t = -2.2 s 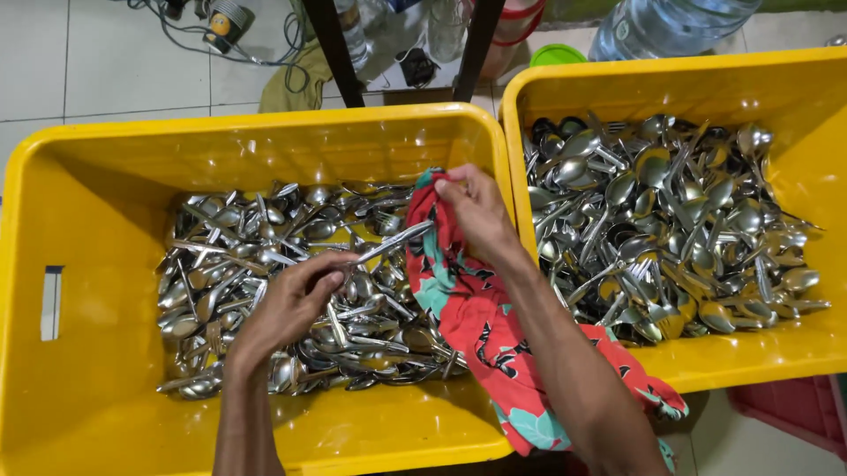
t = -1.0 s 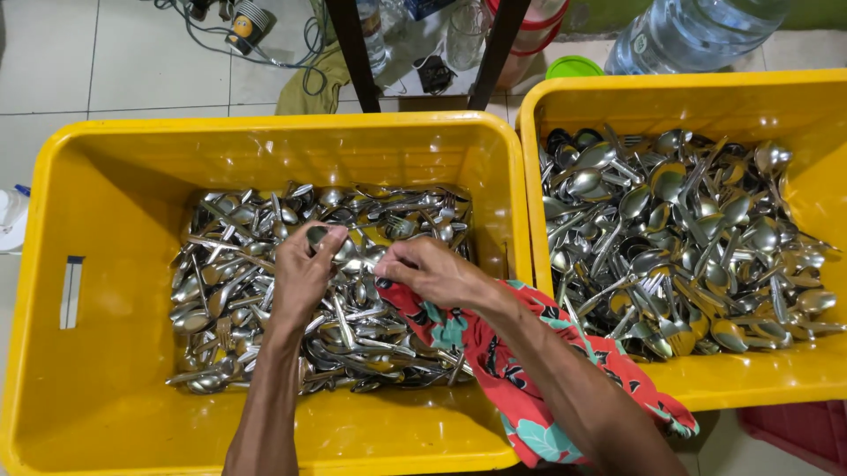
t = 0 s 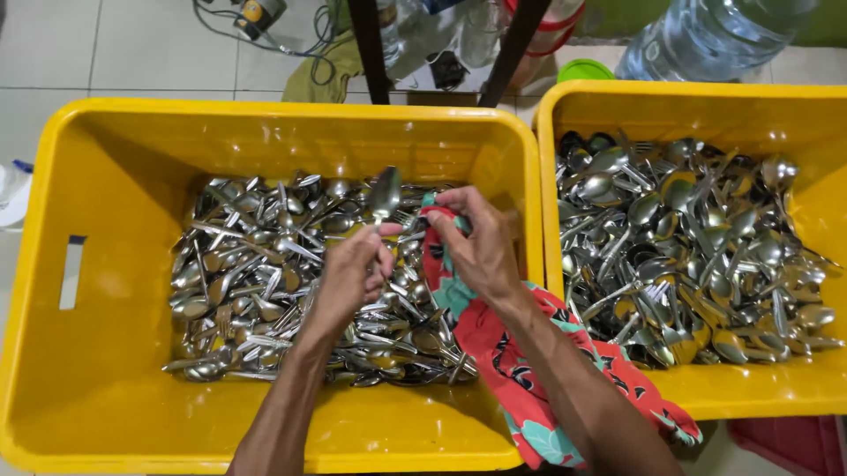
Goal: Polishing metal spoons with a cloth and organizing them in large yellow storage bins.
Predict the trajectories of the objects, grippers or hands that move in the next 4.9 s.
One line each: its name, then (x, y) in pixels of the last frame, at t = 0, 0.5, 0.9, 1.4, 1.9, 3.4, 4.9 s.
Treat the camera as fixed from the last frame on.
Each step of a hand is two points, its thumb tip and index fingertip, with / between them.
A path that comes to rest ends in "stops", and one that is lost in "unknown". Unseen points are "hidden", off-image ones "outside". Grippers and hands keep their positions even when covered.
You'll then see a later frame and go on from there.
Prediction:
red floral cloth: (523, 364) (533, 366) (529, 358) (527, 357) (534, 364) (514, 344) (524, 332)
long metal spoon: (380, 218) (400, 239) (402, 234) (401, 235) (406, 213) (474, 232) (455, 338)
left hand: (372, 238)/(397, 232) (396, 246)/(418, 259) (387, 246)/(409, 261) (389, 246)/(407, 269) (392, 247)/(409, 250) (450, 272)/(455, 290) (449, 294)/(460, 289)
right hand: (425, 219)/(431, 201) (400, 215)/(403, 224) (408, 220)/(408, 214) (408, 209)/(417, 213) (397, 215)/(392, 199) (472, 198)/(475, 195) (475, 385)/(454, 361)

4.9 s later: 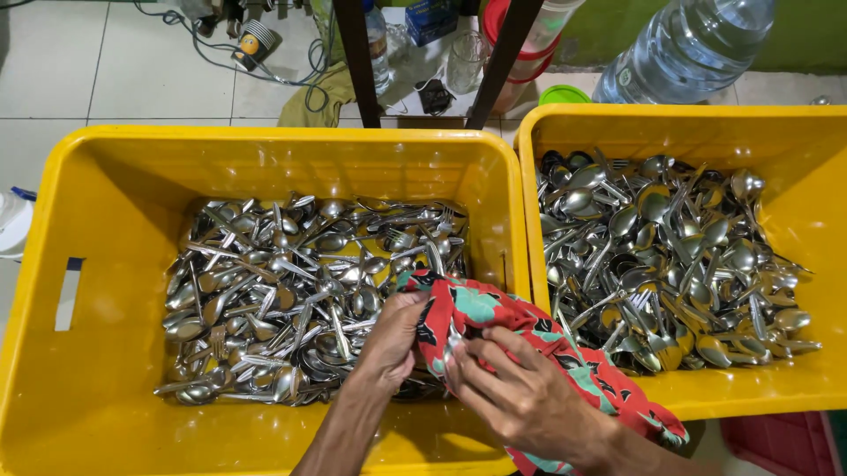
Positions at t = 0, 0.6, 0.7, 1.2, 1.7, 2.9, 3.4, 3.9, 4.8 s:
red floral cloth: (516, 337) (526, 375) (527, 376) (518, 392) (481, 357) (577, 375) (559, 359) (562, 356) (555, 349)
long metal spoon: (450, 344) (489, 313) (498, 284) (426, 260) (361, 239) (472, 328) (434, 273) (406, 269) hidden
left hand: (444, 302)/(454, 298) (432, 300)/(455, 333) (450, 329)/(461, 342) (429, 295)/(434, 314) (409, 270)/(411, 263) (492, 344)/(471, 375) (433, 291)/(452, 298) (402, 296)/(412, 269) (482, 232)/(500, 202)
right hand: (470, 388)/(450, 364) (518, 299)/(508, 304) (494, 280)/(485, 285) (442, 345)/(428, 274) (473, 317)/(464, 293) (633, 363)/(609, 314) (548, 290)/(561, 254) (461, 269)/(468, 246) (519, 271)/(497, 251)

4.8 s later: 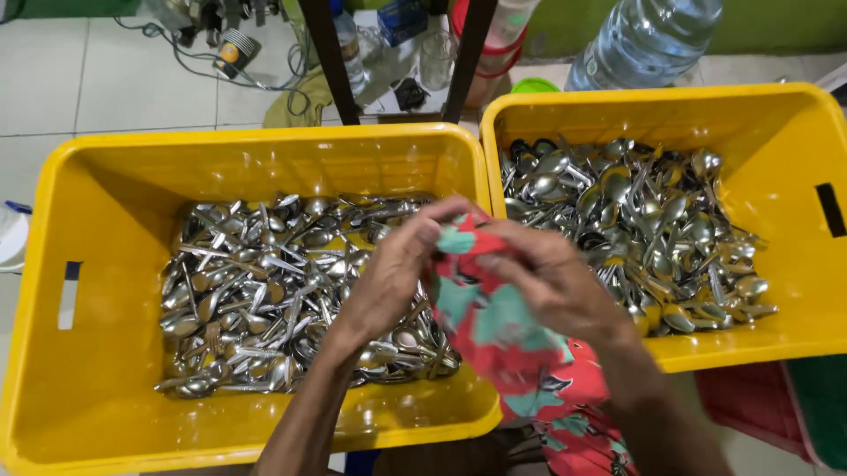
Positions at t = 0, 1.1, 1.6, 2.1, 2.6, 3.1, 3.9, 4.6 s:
red floral cloth: (516, 337) (608, 339) (747, 436) (767, 452) outside (604, 247) (512, 293) (513, 291)
left hand: (442, 234)/(463, 206) (470, 319)/(452, 282) outside/(692, 427) unknown
right hand: (483, 268)/(463, 251) (789, 288)/(733, 245) unknown

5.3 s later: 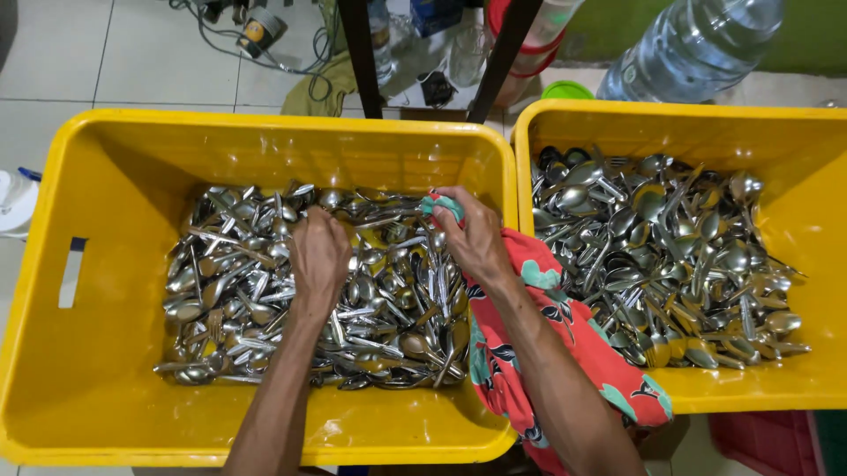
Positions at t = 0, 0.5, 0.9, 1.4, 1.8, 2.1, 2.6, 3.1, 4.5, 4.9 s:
short metal soup spoon: hidden (384, 230) (398, 227) (393, 235) (400, 230) (387, 241) (414, 191) (372, 226) (381, 221) (380, 220)
left hand: (329, 229)/(333, 227) (361, 231)/(365, 230) (378, 233)/(380, 231) (374, 232)/(376, 230) (367, 232)/(371, 232) (350, 230)/(354, 230) (480, 329)/(477, 327) (390, 223)/(407, 234) (367, 230)/(390, 248) (368, 230)/(387, 242)
right hand: (437, 213)/(435, 201) (411, 226)/(413, 220) (440, 202)/(440, 208) (419, 215)/(422, 221) (438, 207)/(442, 208) (430, 234)/(431, 229) (440, 211)/(442, 218) (414, 240)/(412, 244) (449, 210)/(447, 208) (442, 203)/(432, 192)

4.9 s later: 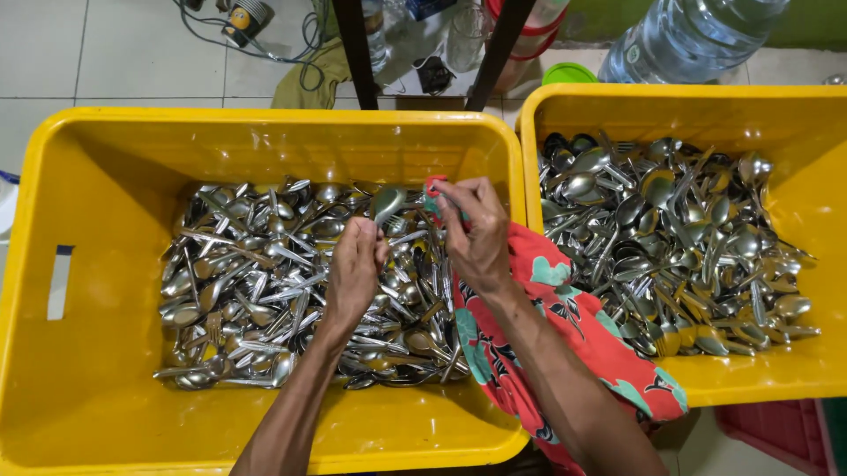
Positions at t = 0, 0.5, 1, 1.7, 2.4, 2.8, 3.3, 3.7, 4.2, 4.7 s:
short metal soup spoon: (379, 216) (394, 230) (408, 232) (410, 227) (410, 218) (355, 215) (400, 238) (424, 237) (397, 221) (394, 231)
left hand: (366, 226)/(387, 238) (385, 232)/(403, 248) (396, 240)/(406, 253) (379, 227)/(389, 231) (410, 229)/(418, 222) (340, 213)/(367, 225) (403, 247)/(410, 258) (412, 259)/(409, 260) (389, 245)/(380, 227) (392, 252)/(383, 227)
right hand: (443, 197)/(432, 185) (416, 213)/(414, 212) (421, 203)/(417, 202) (445, 197)/(437, 193) (428, 209)/(424, 201) (416, 231)/(409, 217) (416, 220)/(408, 222) (440, 194)/(433, 192) (412, 219)/(407, 218) (412, 208)/(414, 213)

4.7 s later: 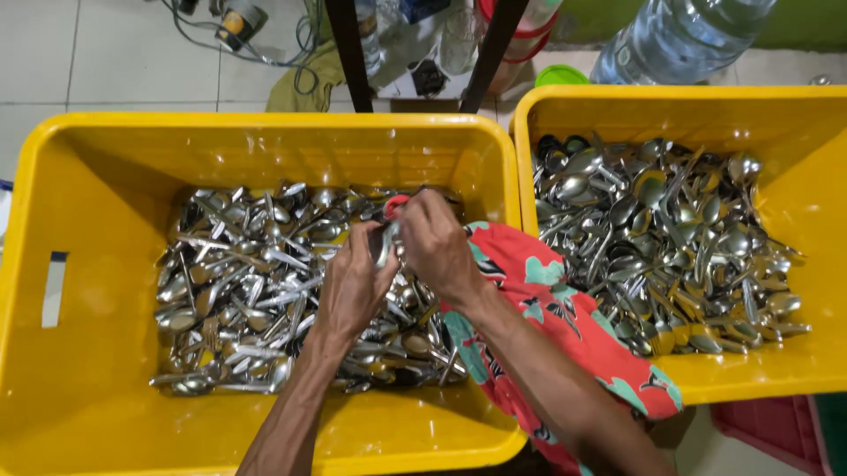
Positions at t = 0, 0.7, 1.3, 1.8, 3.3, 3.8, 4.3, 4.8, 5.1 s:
red floral cloth: (553, 324) (547, 333) (552, 333) (533, 336) (532, 331) (524, 333) (512, 330) (538, 365) (512, 346)
short metal soup spoon: (388, 235) (393, 268) (372, 238) (408, 212) (453, 262) (465, 274) (457, 283) (445, 290) (395, 233)
left hand: (386, 256)/(377, 231) (370, 269)/(388, 251) (385, 240)/(380, 224) (425, 254)/(424, 269) (413, 250)/(417, 244) (408, 247)/(415, 247) (380, 237)/(386, 251) (448, 277)/(450, 295) (392, 242)/(397, 252)
right hand: (404, 211)/(407, 217) (423, 224)/(417, 227) (400, 254)/(401, 257) (417, 229)/(413, 204) (450, 270)/(459, 270) (487, 302)/(495, 307) (497, 307)/(503, 309) (460, 246)/(453, 242) (407, 294)/(407, 243)

